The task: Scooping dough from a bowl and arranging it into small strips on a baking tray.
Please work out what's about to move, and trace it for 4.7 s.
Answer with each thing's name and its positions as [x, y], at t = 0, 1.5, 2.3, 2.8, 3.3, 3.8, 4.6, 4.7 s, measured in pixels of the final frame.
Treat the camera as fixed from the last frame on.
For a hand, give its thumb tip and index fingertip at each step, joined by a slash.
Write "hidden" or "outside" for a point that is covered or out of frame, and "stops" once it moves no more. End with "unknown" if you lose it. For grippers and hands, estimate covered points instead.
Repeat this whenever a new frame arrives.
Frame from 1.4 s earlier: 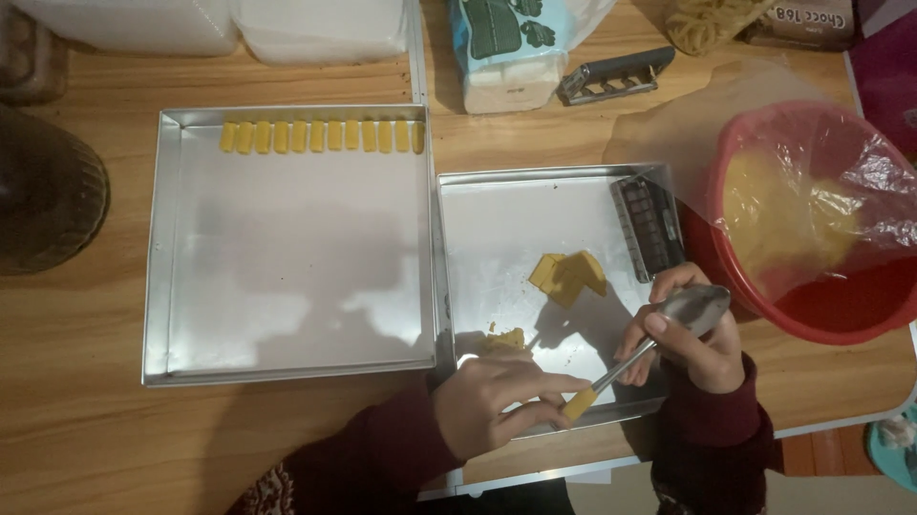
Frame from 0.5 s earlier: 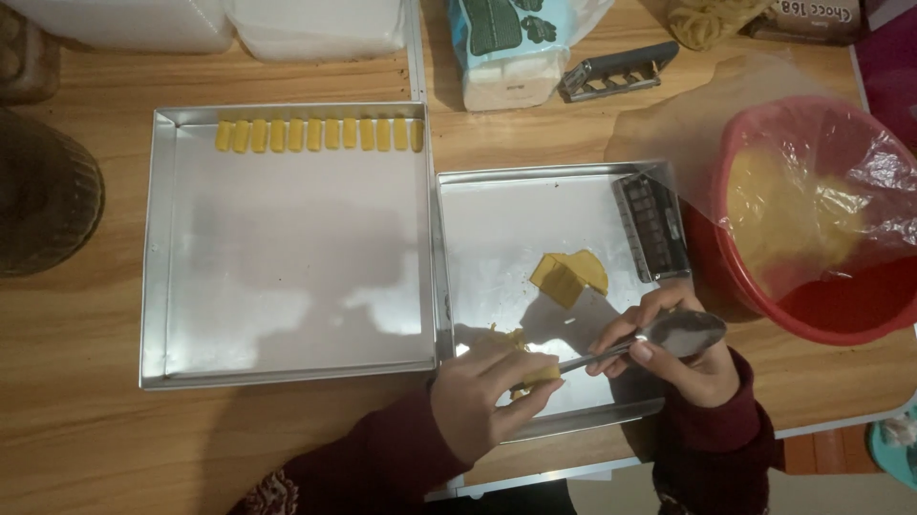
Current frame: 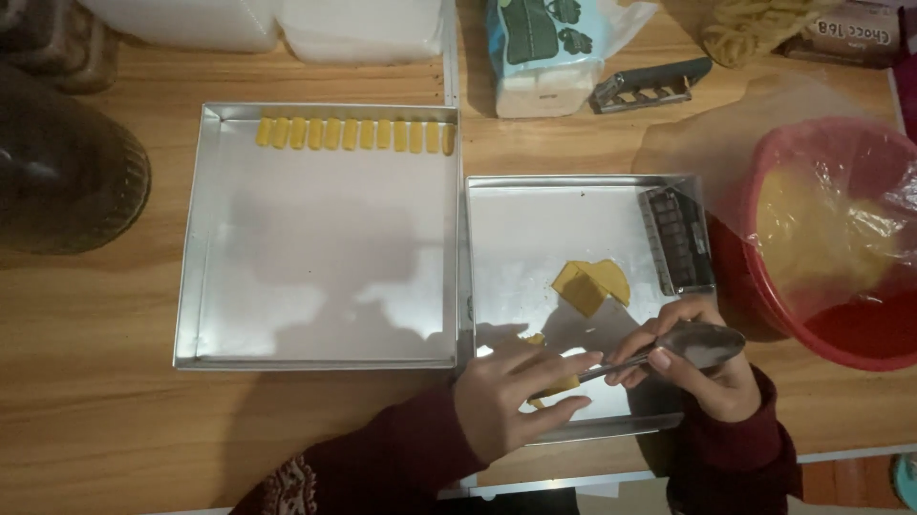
metal spoon: [642, 358] [719, 327] [738, 330] [634, 327] [602, 341] [586, 348] stops
yellow dough strip: [559, 383] [557, 362] [553, 346] [536, 335] [540, 327] [542, 323] [535, 316] [536, 317]
left hand: [587, 402]/[594, 359] [572, 379]/[572, 343] [541, 330]/[564, 331] [527, 319]/[543, 283] [525, 320]/[536, 272] [529, 326]/[531, 281] [533, 326]/[525, 264] [534, 328]/[526, 263]
right hand: [658, 354]/[662, 337] [734, 314]/[746, 304] [759, 293]/[753, 288] [655, 350]/[594, 301] [556, 356]/[546, 305] [540, 351]/[546, 301] stops

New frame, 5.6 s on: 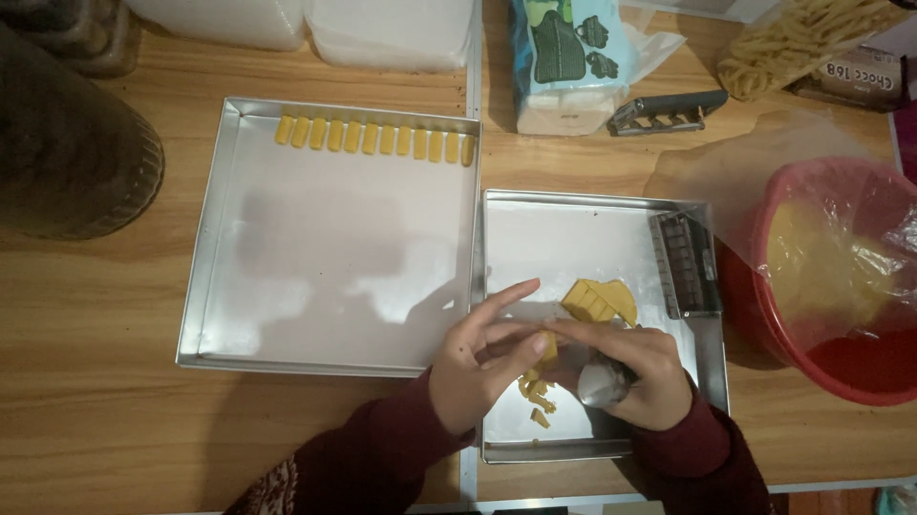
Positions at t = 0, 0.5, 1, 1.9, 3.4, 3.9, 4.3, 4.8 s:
metal spoon: [600, 379] [617, 369] [624, 367] [615, 379] [621, 379] [607, 394] [667, 338] [673, 333]
yellow dough strip: [547, 345] [551, 356] [546, 361] [553, 367] [544, 353] [537, 348] [493, 288] [393, 218]
left hand: [546, 342]/[541, 282] [549, 349]/[543, 285] [549, 352]/[541, 283] [564, 384]/[558, 300] [544, 348]/[543, 300] [537, 339]/[529, 281] [492, 305]/[481, 251] [247, 132]/[243, 106]
right hand: [551, 376]/[553, 324] [563, 385]/[554, 334] [570, 389]/[560, 341] [569, 390]/[550, 362] [568, 386]/[551, 328] [570, 395]/[548, 328] [615, 323]/[619, 267] [626, 313]/[628, 275]

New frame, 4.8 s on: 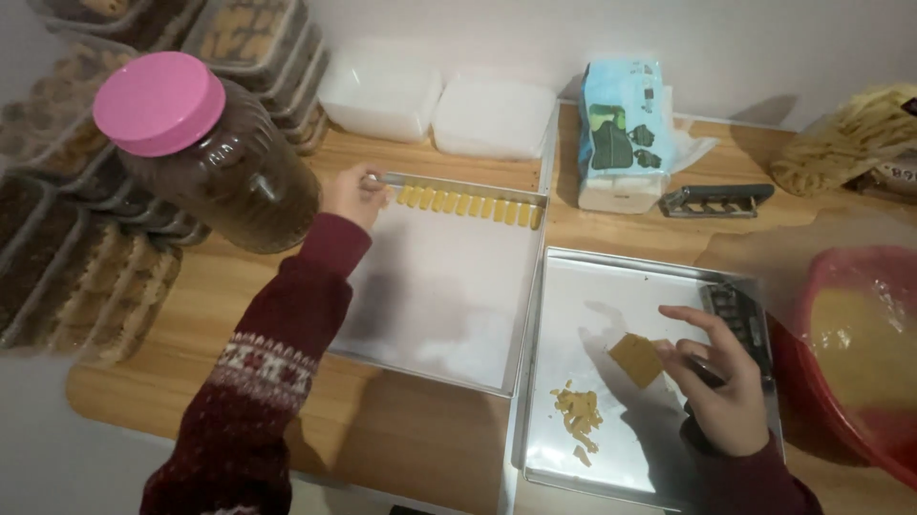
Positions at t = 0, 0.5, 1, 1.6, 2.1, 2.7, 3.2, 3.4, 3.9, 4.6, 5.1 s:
metal spoon: [702, 370] [703, 373] [705, 373] [710, 369] [714, 368] stops
yellow dough strip: [472, 255] [424, 218] [389, 191] stops
left hand: [382, 192]/[383, 175] [389, 185]/[376, 155] [375, 189]/[373, 163] [381, 202]/[374, 161] [382, 199]/[377, 162] [375, 206]/[387, 187] [383, 209]/[398, 199] [384, 214]/[400, 202] [386, 213]/[401, 199] [382, 205]/[388, 200] [381, 202]/[390, 192]
right hand: [659, 349]/[662, 316] [659, 353]/[661, 319] [661, 354]/[664, 320] [666, 351]/[670, 319] [670, 347]/[672, 319] [673, 346]/[673, 318] stops

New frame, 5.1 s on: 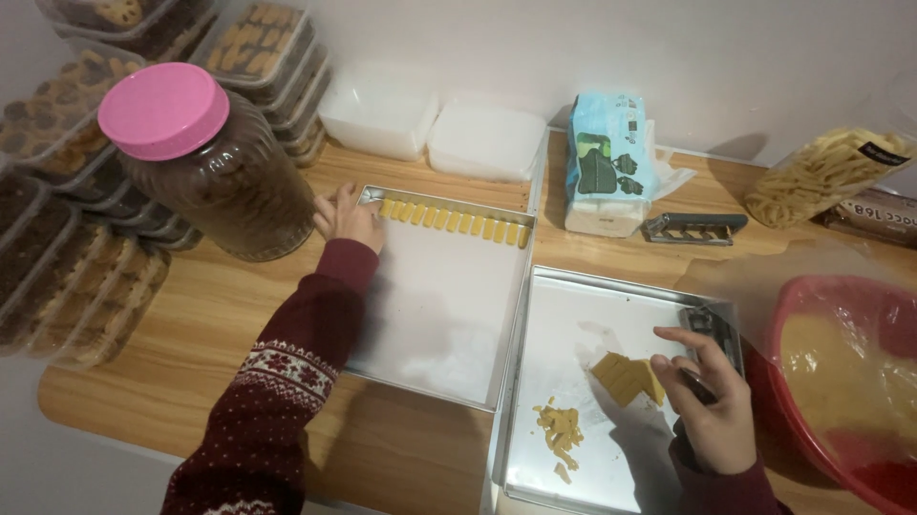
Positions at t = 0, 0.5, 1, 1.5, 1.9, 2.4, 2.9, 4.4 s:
metal spoon: [695, 385] [755, 365] [734, 350] [729, 344] [712, 351] [730, 345] [724, 362] [711, 366]
left hand: [373, 217]/[382, 208] [404, 228]/[410, 206] [573, 402]/[586, 381] [594, 423]/[590, 396] [590, 425]/[585, 392] [592, 425]/[585, 389] [590, 422]/[585, 388] [591, 416]/[585, 387]
right hand: [655, 362]/[655, 339] [773, 355]/[747, 341] [730, 344]/[739, 319] [725, 343]/[702, 334] [712, 348]/[692, 342] [702, 355]/[709, 353] [694, 368]/[707, 361] [681, 371]/[703, 364]

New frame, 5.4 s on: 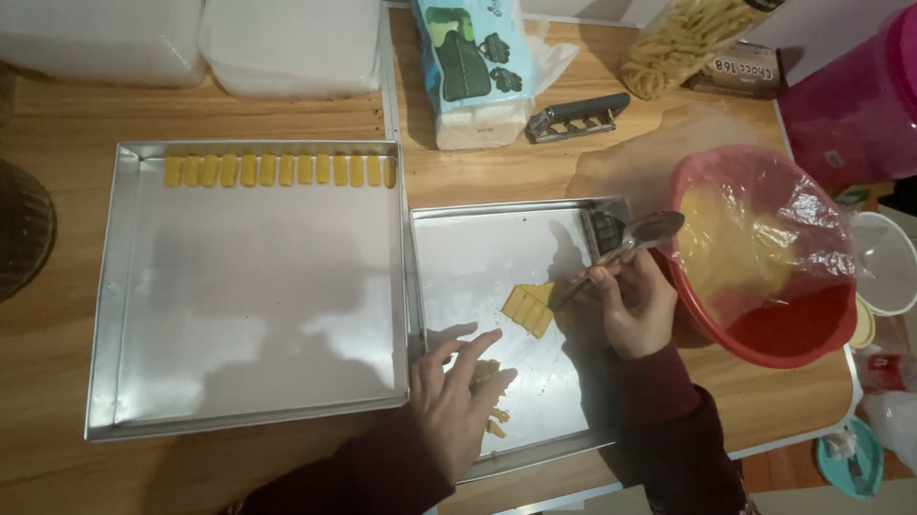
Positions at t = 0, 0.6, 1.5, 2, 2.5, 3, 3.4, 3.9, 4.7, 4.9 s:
metal spoon: [616, 255] [613, 257] [587, 273] [602, 281] [572, 300] [570, 311] [573, 317] [569, 323] stops
yellow dough strip: [542, 325] [542, 325] [533, 346] [532, 347] [467, 359] [459, 357] [462, 363] stops
left hand: [512, 377]/[496, 340] [514, 377]/[498, 339] [512, 374]/[497, 337] [525, 398]/[502, 351] [485, 368]/[468, 339] [477, 365]/[467, 341] [479, 370]/[467, 347] [486, 374]/[469, 343] [497, 385]/[462, 332] [493, 381]/[471, 339]
right hand: [595, 268]/[602, 269] [593, 266]/[602, 270] [572, 289]/[578, 288] [587, 289]/[594, 287] [548, 303]/[553, 305] [541, 315]/[548, 317] [553, 325]/[547, 323] [571, 316]/[555, 299] [570, 318]/[556, 310] [575, 316]/[559, 306]

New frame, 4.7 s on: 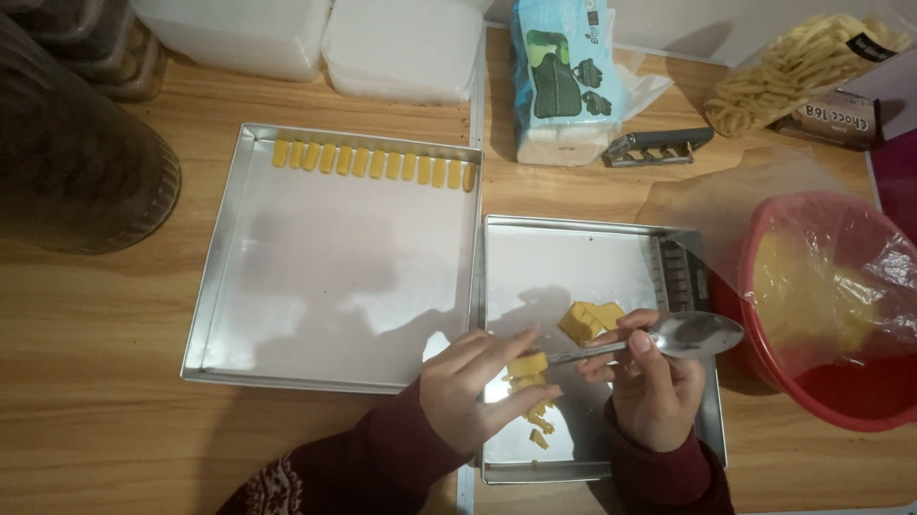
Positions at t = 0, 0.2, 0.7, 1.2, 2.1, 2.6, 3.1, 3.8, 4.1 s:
metal spoon: [633, 343] [636, 343] [639, 343] [638, 345] [629, 344] [621, 352] [619, 353] [599, 358] [599, 362]
yellow dough strip: [527, 365] [532, 365] [535, 367] [540, 378] [549, 404] [554, 419] [555, 414] [541, 440] [544, 438]
left hand: [560, 389]/[535, 332] [556, 384]/[542, 341] [558, 385]/[543, 344] [554, 392]/[554, 355] [549, 392]/[571, 368] [558, 416]/[579, 408] [556, 416]/[577, 406] [555, 437]/[567, 438] [556, 416]/[572, 407]
right hand: [636, 337]/[620, 327] [641, 335]/[625, 324] [645, 335]/[629, 325] [642, 335]/[625, 324] [630, 327]/[609, 324] [626, 333]/[600, 323] [625, 334]/[599, 323] [599, 342]/[576, 336] [604, 341]/[577, 335]

